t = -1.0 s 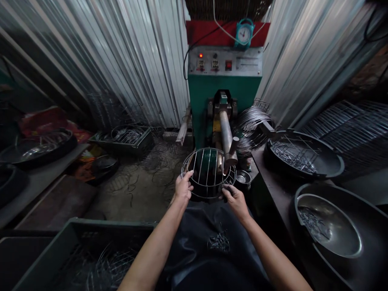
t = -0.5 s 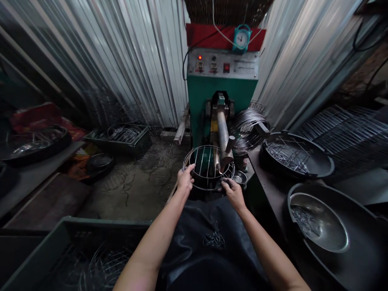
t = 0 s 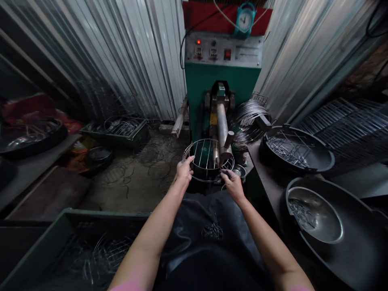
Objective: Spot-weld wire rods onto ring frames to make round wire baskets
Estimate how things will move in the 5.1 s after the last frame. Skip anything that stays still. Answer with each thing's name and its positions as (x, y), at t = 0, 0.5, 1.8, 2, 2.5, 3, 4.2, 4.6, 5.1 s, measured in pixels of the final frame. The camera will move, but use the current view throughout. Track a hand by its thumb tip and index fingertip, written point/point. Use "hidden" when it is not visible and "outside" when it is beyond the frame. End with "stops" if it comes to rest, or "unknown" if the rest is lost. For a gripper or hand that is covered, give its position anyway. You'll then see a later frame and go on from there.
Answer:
right hand: (221, 173)/(219, 173) (240, 188)/(237, 185) (238, 182)/(235, 181) (221, 178)/(219, 178) (222, 175)/(221, 175) (224, 179)/(223, 180) (230, 183)/(228, 183) (221, 177)/(220, 178) (221, 175)/(221, 175)

